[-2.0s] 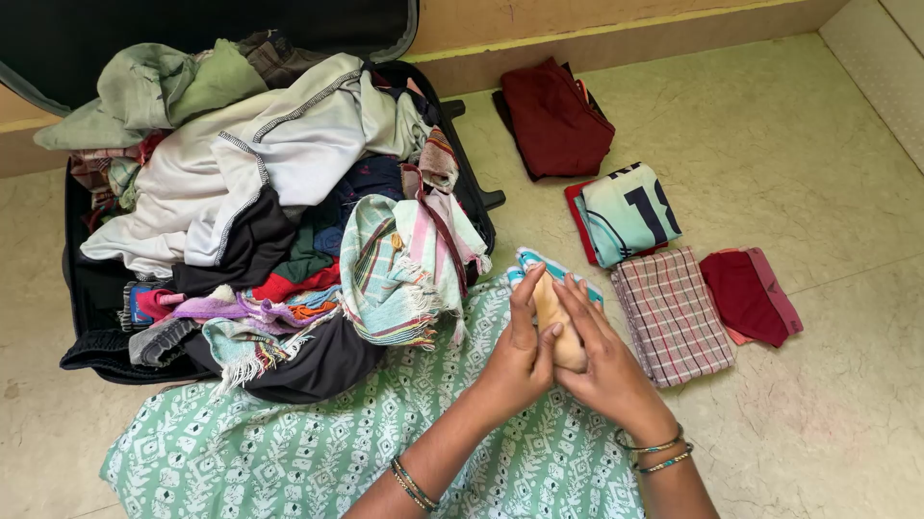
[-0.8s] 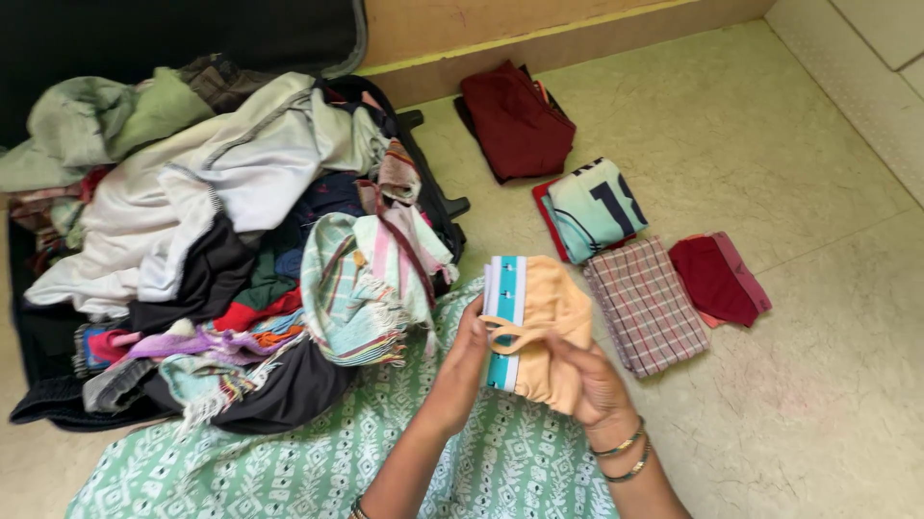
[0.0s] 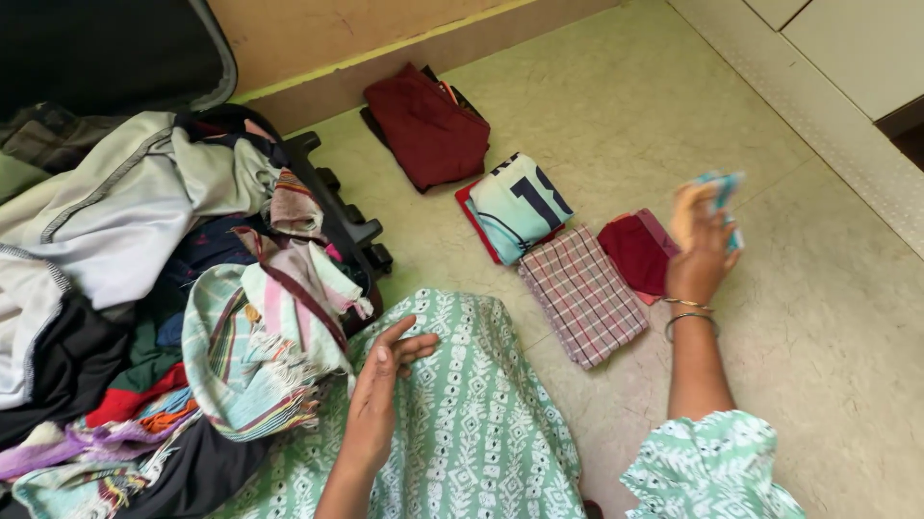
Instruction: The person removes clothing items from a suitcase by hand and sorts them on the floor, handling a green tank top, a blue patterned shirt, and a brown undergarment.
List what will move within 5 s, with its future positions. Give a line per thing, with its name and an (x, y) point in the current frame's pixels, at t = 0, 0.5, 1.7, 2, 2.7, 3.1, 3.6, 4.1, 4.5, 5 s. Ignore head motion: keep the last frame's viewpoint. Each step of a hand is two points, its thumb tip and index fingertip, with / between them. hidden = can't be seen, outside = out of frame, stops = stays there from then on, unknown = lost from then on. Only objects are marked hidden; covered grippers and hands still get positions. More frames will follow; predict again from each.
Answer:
peach undergarment with teal waistband: (706, 211) (667, 240) (612, 280) stops
dark green tank top: (147, 353) (147, 353) (147, 353) (147, 353) (147, 353) (147, 353) (147, 353) (140, 352) (146, 393) (135, 429)
pale striped fringed towel: (260, 343) (260, 343) (189, 372) (192, 361) (125, 403) outside outside stops
left hand: (382, 347)/(411, 320) (390, 342)/(425, 325) outside/(141, 514) (35, 483)/(13, 470) (21, 474)/(28, 475) outside unknown
right hand: (686, 248)/(698, 206) (629, 256)/(656, 224) (264, 428)/(198, 423) (288, 384)/(235, 381) (287, 385)/(234, 383) (243, 431)/(210, 416) (146, 412)/(117, 400) (142, 393)/(124, 390) (189, 455)/(163, 463) outside

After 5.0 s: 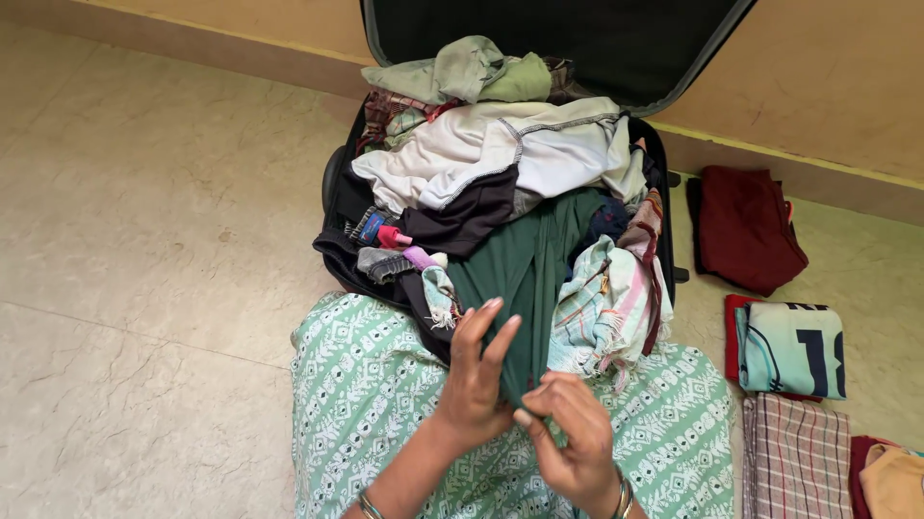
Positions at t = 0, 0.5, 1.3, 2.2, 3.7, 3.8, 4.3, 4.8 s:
dark green tank top: (517, 281) (507, 307) (503, 306) (523, 281) (510, 321) (503, 323) (472, 404) (397, 487)
left hand: (524, 384)/(512, 321) (515, 361)/(440, 342) (456, 391)/(452, 374) (528, 330)/(505, 302) (459, 302)/(440, 312) (456, 309)/(441, 323) (345, 378)/(384, 388) outside
right hand: (521, 413)/(530, 407) (479, 516)/(495, 516) (603, 312)/(588, 288) (570, 284)/(590, 264) (567, 275)/(588, 276) (560, 297)/(566, 300) (619, 447)/(604, 476) (480, 369)/(480, 337)

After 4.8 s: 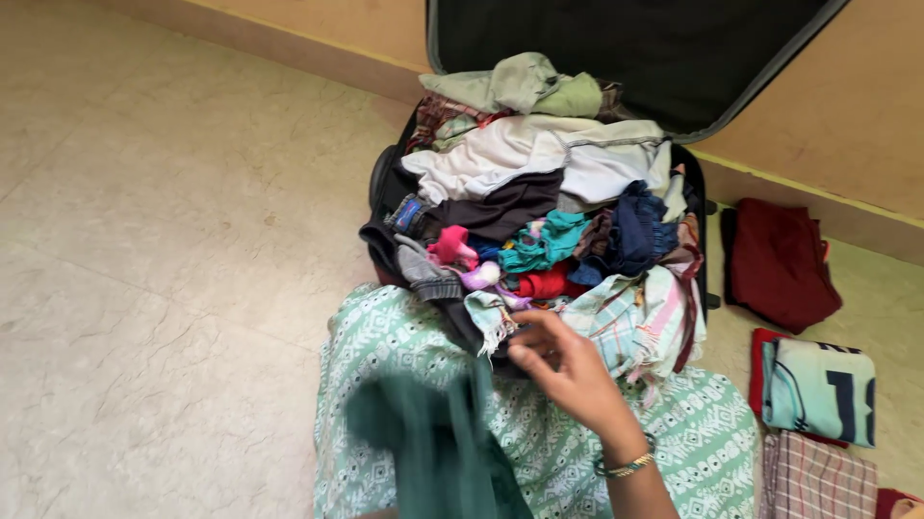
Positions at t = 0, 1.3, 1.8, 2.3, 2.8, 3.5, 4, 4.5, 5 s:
dark green tank top: (433, 447) (620, 385) (738, 389) (645, 420) (638, 361) (819, 65) outside (792, 282) (740, 257)
left hand: outside (460, 296)/(472, 304) (624, 436)/(661, 339) (546, 331)/(565, 319) (435, 183)/(435, 184) (420, 14)/(395, 4) (409, 125)/(393, 135) (479, 208)/(479, 214) (503, 217)/(482, 214)
right hand: (517, 352)/(518, 323) (672, 316)/(701, 290) (590, 392)/(613, 381) (610, 385)/(619, 338) (801, 322)/(795, 310) outside outside outside (713, 273)/(716, 261)

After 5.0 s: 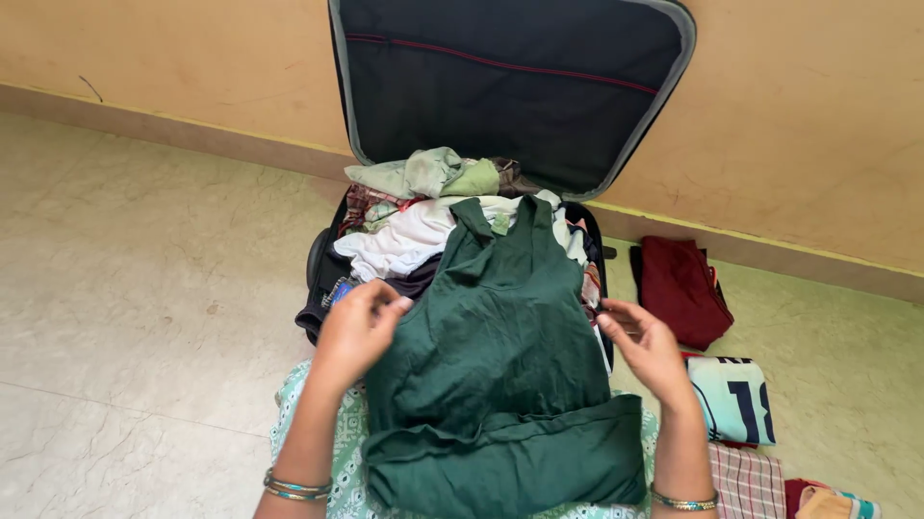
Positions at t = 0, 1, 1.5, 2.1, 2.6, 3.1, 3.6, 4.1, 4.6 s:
dark green tank top: (498, 368) (498, 368) (489, 383) (507, 383) (512, 393) (504, 426) (495, 436) (538, 451) (552, 506)
navy blue patterned shirt: (541, 291) (541, 291) (577, 294) (577, 314) stops
left hand: (407, 305)/(390, 303) (413, 362)/(402, 340) (444, 319)/(428, 306) (467, 368)/(459, 325) (455, 366)/(459, 360) (546, 403)/(541, 402) (569, 434)/(557, 419) (529, 419)/(540, 374) (423, 513)/(415, 492)
right hand: (599, 321)/(602, 309) (600, 379)/(598, 372) (574, 308)/(577, 296) (562, 296)/(573, 292) (593, 356)/(604, 343) (558, 422)/(566, 411) (583, 448)/(573, 425) (633, 436)/(661, 393) (721, 508)/(745, 505)

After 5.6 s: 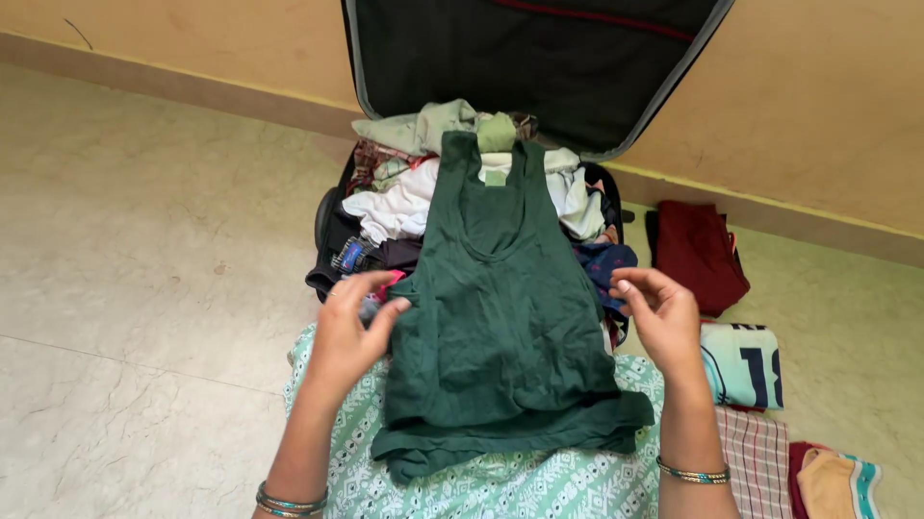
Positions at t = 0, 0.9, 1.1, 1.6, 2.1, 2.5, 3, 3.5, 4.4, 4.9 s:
dark green tank top: (501, 324) (498, 331) (501, 336) (501, 353) (500, 353) (505, 356) (494, 354) (491, 351) (494, 344) (492, 335)
left hand: (405, 300)/(390, 274) (354, 304)/(352, 314) (360, 311)/(356, 317) (361, 368)/(350, 367) (378, 351)/(369, 342) (383, 366)/(367, 350) (378, 269)/(378, 266) (427, 224)/(430, 215) (433, 204)/(429, 193) (440, 314)/(425, 284)
right hand: (620, 282)/(615, 270) (625, 330)/(622, 320) (661, 316)/(662, 304) (635, 355)/(635, 355) (648, 350)/(654, 345) (658, 356)/(661, 353) (592, 263)/(592, 256) (548, 200)/(543, 187) (553, 201)/(534, 187) (536, 186)/(528, 180)

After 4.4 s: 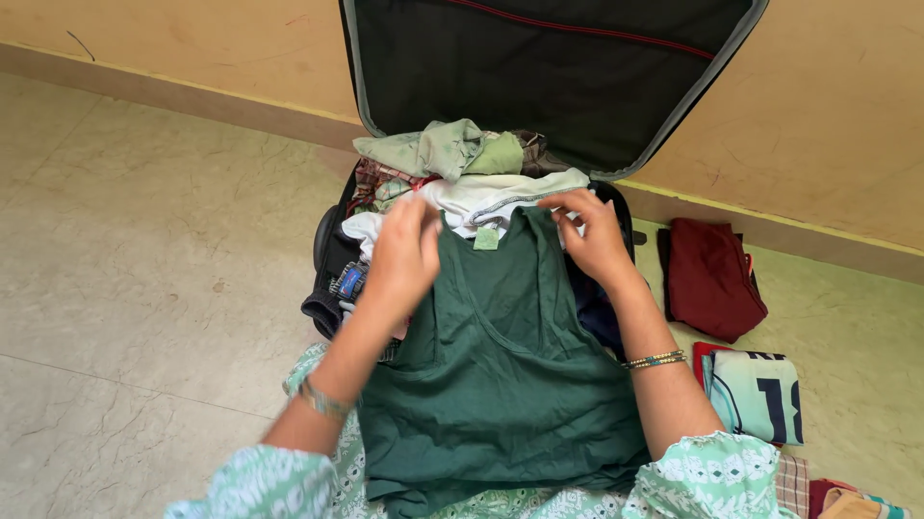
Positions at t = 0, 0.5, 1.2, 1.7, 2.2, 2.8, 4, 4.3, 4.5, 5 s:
left hand: (434, 228)/(430, 216) (441, 342)/(426, 310) (433, 249)/(412, 259) (419, 205)/(411, 188) (471, 286)/(462, 278) (514, 343)/(503, 340) (507, 326)/(511, 301) (518, 258)/(537, 233) (531, 246)/(532, 213) (532, 249)/(536, 213)
right hand: (560, 222)/(540, 207) (542, 208)/(534, 202) (539, 205)/(537, 208) (563, 178)/(570, 175) (569, 241)/(569, 252) (554, 279)/(559, 261) (556, 213)/(564, 210) (545, 323)/(561, 317) (551, 337)/(564, 336) (549, 356)/(559, 321)

